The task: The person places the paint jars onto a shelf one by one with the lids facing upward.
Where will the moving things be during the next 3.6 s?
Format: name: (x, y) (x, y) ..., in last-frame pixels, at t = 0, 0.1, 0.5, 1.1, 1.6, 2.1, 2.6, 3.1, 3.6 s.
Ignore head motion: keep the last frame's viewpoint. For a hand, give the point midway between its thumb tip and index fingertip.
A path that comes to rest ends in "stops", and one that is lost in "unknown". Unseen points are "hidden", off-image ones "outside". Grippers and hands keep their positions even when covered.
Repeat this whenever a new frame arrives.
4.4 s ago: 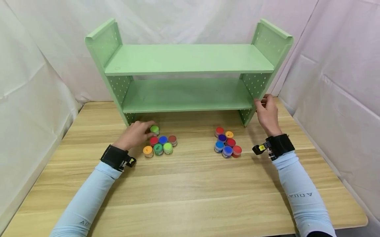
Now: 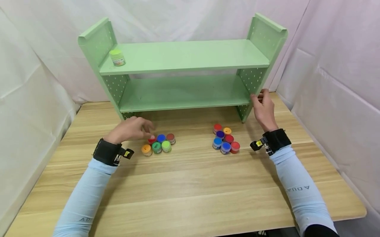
red paint jar: (152, 140) (153, 140) (152, 136) (153, 132) (153, 131) (152, 130) (153, 129) (156, 120) (153, 108)
left hand: (153, 135) (152, 139) (151, 136) (151, 130) (153, 130) (154, 133) (154, 130) (157, 121) (152, 106)

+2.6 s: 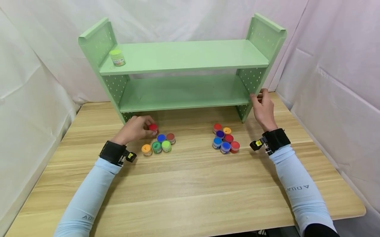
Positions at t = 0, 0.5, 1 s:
red paint jar: (153, 129) (156, 120) (153, 108)
left hand: (154, 130) (156, 121) (152, 106)

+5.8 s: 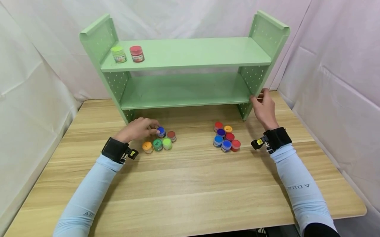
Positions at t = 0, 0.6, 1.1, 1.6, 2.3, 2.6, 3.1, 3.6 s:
blue paint jar: (161, 132) (158, 128) (158, 128) (158, 128) (159, 122) (161, 117) (161, 103) (158, 88)
left hand: (159, 131) (156, 127) (159, 130) (159, 128) (160, 123) (160, 118) (160, 102) (157, 87)

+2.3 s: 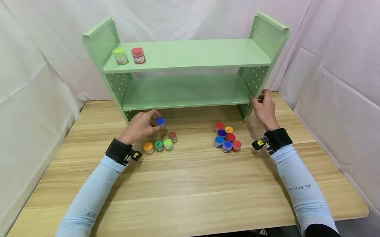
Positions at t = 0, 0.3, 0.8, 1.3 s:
blue paint jar: (160, 123) (162, 118) (162, 103) (159, 88)
left hand: (161, 123) (161, 118) (162, 103) (158, 88)

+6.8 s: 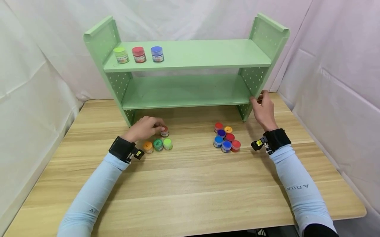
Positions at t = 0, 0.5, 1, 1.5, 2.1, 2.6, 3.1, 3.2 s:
reddish-brown paint jar: (164, 132) (162, 130) (162, 130) (163, 128) (168, 120) (169, 110) (170, 92) (170, 89)
left hand: (164, 129) (163, 130) (162, 132) (163, 130) (168, 121) (170, 110) (170, 92) (170, 89)

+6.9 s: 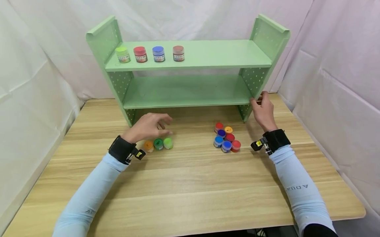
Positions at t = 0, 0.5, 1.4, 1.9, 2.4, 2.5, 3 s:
lime green paint jar: (168, 144) (168, 143) (170, 141) (171, 136) (174, 129) (174, 126) (178, 113)
left hand: (171, 128) (168, 145) (171, 144) (172, 137) (174, 130) (174, 127) (178, 114)

